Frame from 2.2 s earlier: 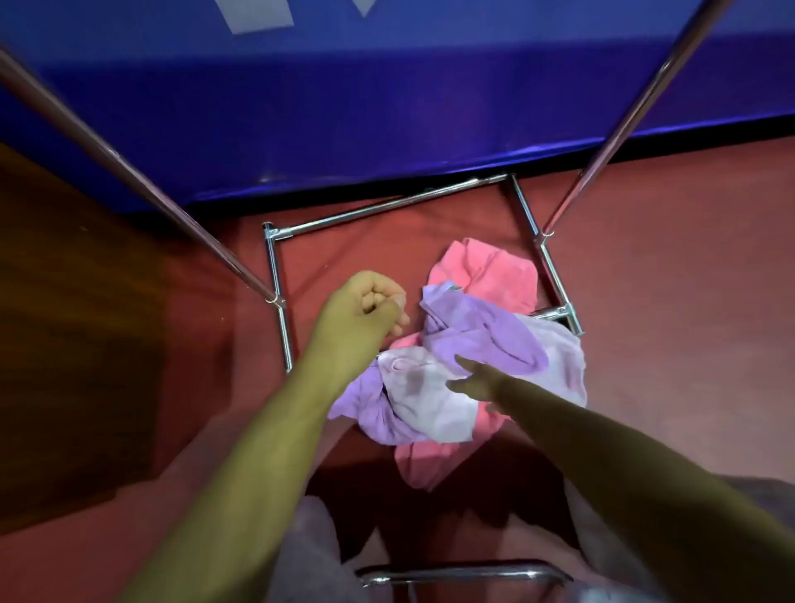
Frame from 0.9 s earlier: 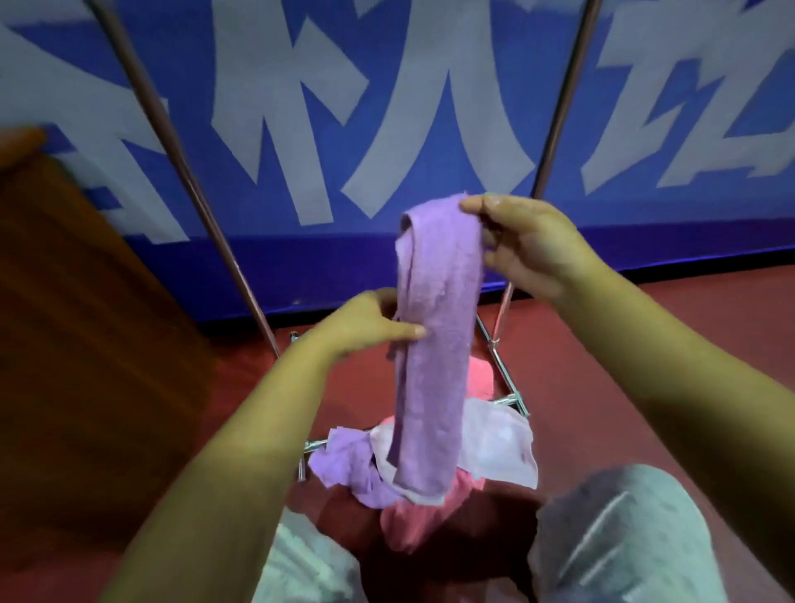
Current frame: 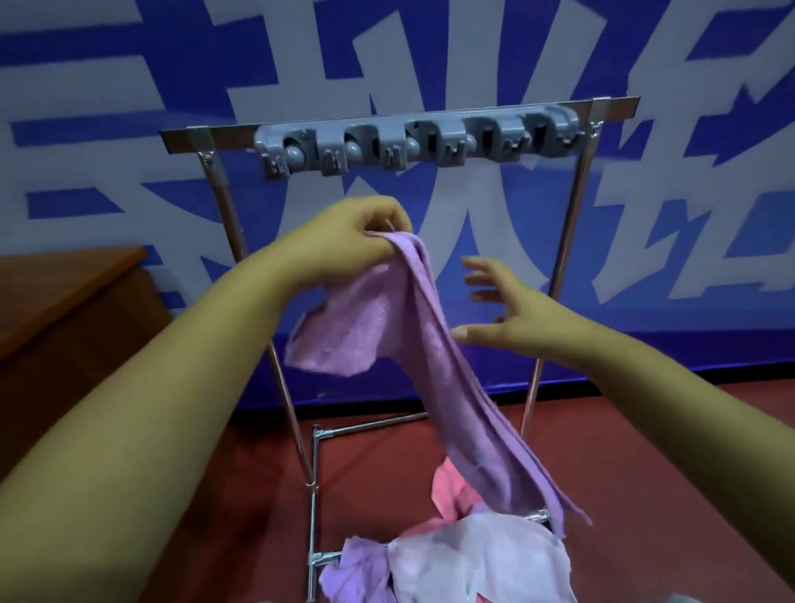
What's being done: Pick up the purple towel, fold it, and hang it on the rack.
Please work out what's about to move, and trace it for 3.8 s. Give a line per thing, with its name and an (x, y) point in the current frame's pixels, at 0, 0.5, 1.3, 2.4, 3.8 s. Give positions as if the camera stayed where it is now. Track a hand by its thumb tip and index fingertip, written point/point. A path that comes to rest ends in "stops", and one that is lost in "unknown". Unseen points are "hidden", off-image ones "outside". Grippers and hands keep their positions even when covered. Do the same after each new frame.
purple towel: (429, 361) (468, 377) (437, 378) (401, 391) (443, 364)
left hand: (399, 241)/(413, 241) (436, 204)/(418, 248) (439, 249)/(451, 243) (283, 237)/(296, 245) (391, 288)/(405, 265)
right hand: (449, 331)/(454, 268) (484, 231)/(458, 217) (423, 232)/(432, 239) (526, 226)/(523, 231) (460, 174)/(445, 191)

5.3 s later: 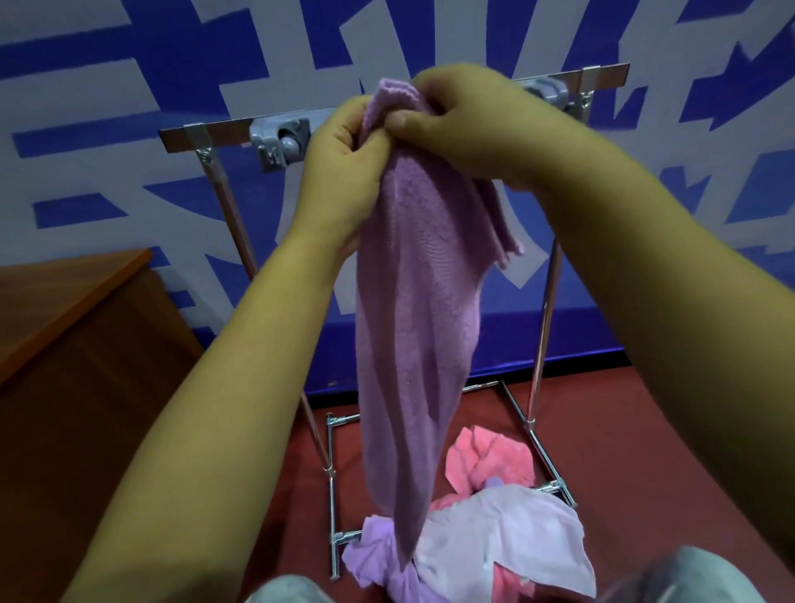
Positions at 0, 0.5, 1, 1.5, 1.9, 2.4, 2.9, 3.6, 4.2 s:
purple towel: (420, 298) (473, 310) (522, 347) (484, 403) (472, 368) (514, 346) (472, 410) (500, 410) (460, 392)
left hand: (397, 125)/(415, 105) (436, 426)/(443, 405) (403, 412)/(412, 416) (463, 333)/(470, 336) (432, 324)/(434, 319) (411, 379)/(405, 388) (358, 295)/(365, 276) (463, 304)/(458, 303) (448, 326)/(451, 336)
right hand: (387, 106)/(394, 120) (444, 67)/(454, 102) (574, 130)/(565, 159) (449, 306)/(449, 326) (452, 296)/(461, 317) (527, 241)/(521, 256) (574, 238)/(564, 269) (458, 286)/(450, 302) (455, 269)/(447, 279)

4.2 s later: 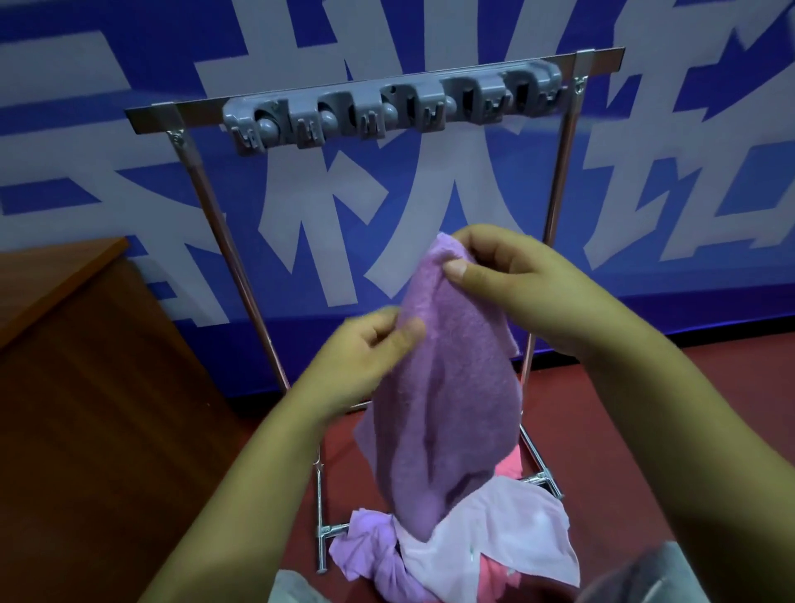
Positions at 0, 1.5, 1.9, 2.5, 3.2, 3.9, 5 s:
purple towel: (443, 392) (429, 326) (454, 323) (427, 319) (471, 365) (462, 352) (349, 298)
right hand: (439, 261)/(430, 272) (631, 239)/(614, 238) (636, 238)/(615, 239) (616, 238)/(604, 243) (447, 250)/(448, 252) (453, 253)/(438, 228) (390, 236)/(387, 218)

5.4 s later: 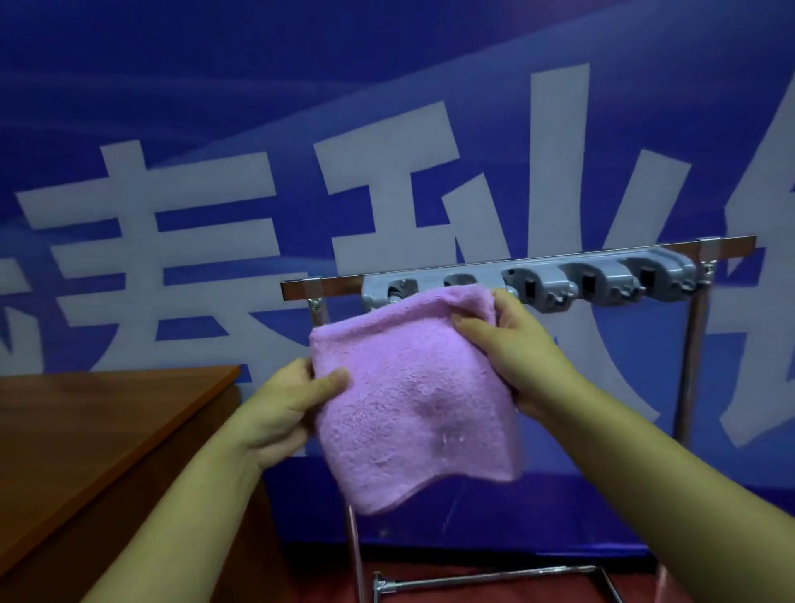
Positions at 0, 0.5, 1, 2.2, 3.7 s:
purple towel: (416, 395) (363, 269) (359, 279) (361, 303) (345, 262)
left hand: (361, 375)/(365, 356) (308, 254)/(317, 219) (336, 226)/(343, 219) (344, 333)/(341, 303) (259, 205)/(272, 204)
right hand: (451, 314)/(455, 305) (402, 202)/(418, 207) (399, 267)/(395, 261) (397, 292)/(382, 274) (377, 169)/(387, 184)

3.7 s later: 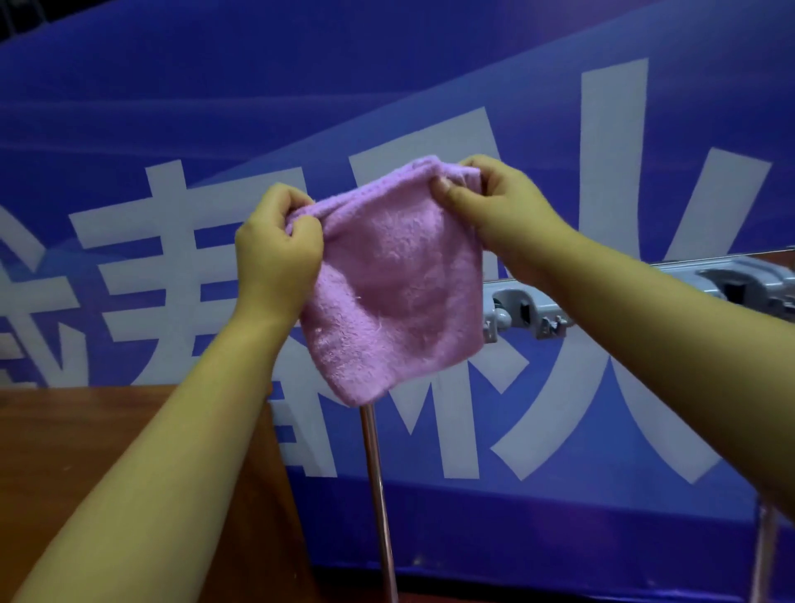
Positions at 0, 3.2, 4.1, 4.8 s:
purple towel: (391, 280) (433, 470) (405, 252) (415, 360)
left hand: (300, 221)/(314, 219) (361, 367)/(345, 357) (262, 220)/(301, 195) (352, 428)/(348, 400)
right hand: (428, 177)/(438, 193) (629, 543)/(590, 553) (456, 282)/(443, 255) (439, 330)/(430, 307)

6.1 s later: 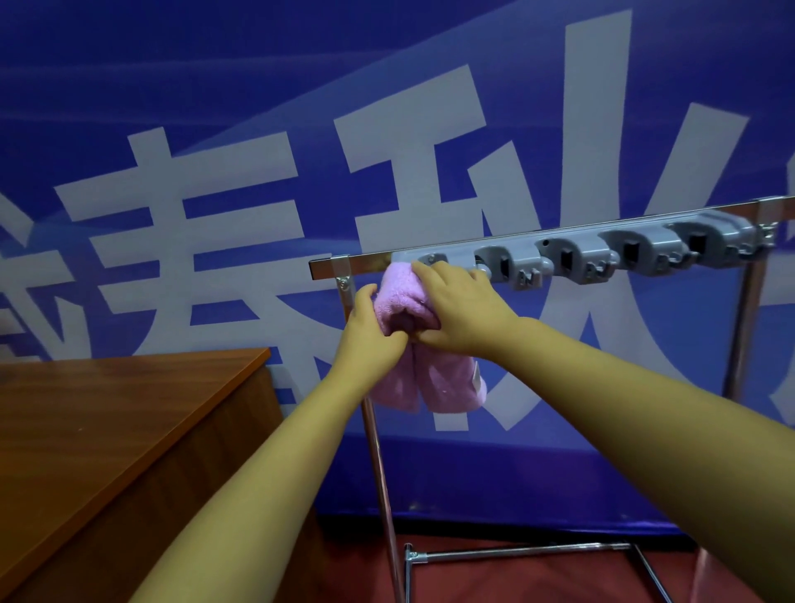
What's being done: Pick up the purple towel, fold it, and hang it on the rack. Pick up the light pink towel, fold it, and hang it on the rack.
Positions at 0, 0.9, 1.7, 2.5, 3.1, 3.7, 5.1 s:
light pink towel: hidden hidden outside outside outside outside (757, 566)
left hand: (401, 329)/(379, 285) (410, 331)/(372, 272) outside outside outside (577, 533)/(610, 543) (570, 347)/(605, 291)
right hand: (411, 328)/(412, 263) (440, 346)/(440, 272) outside outside outside (649, 583)/(673, 575) outside/(760, 304)

